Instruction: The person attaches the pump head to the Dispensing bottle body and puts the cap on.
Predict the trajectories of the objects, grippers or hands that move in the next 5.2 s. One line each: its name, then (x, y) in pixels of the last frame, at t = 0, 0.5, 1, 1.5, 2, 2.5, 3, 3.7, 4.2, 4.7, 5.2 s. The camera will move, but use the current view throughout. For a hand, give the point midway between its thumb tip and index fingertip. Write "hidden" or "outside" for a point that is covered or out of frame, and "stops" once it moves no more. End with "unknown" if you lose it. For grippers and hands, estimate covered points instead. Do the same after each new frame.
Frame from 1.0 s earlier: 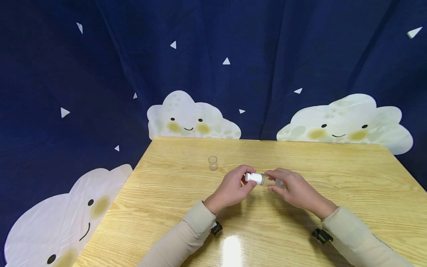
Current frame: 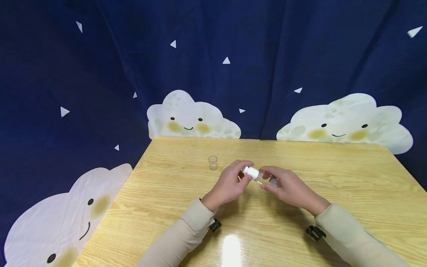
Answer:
small clear bottle with white pump head: (260, 177) (256, 173) (253, 169) (252, 163) (258, 162) (256, 162) stops
left hand: (254, 171) (252, 166) (237, 160) (232, 170) (233, 173) (231, 174) (227, 171) (213, 157) (212, 154) (217, 159) (218, 165)
right hand: (262, 178) (254, 177) (250, 169) (251, 162) (258, 160) (256, 160) stops

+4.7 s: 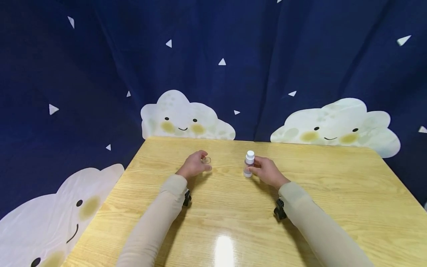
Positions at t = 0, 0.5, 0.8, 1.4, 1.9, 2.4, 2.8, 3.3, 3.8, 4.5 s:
clear plastic cap: (207, 163) (208, 164) (207, 163) (209, 160) (214, 155) (217, 154) (219, 149) (223, 150) (224, 148) (228, 146)
left hand: (212, 161) (213, 166) (211, 164) (212, 162) (216, 157) (219, 155) (221, 150) (224, 148) (225, 146) (230, 144)

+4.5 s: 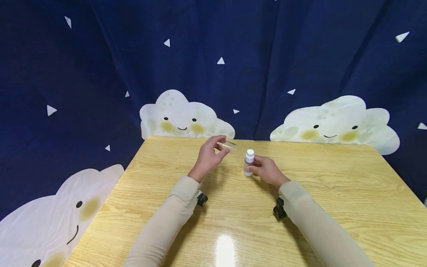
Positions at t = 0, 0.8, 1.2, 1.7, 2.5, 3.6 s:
clear plastic cap: (228, 145) (241, 146) (242, 145) (246, 146) (251, 149) (250, 154)
left hand: (230, 143) (242, 144) (246, 145) (250, 144) (253, 149) (252, 152)

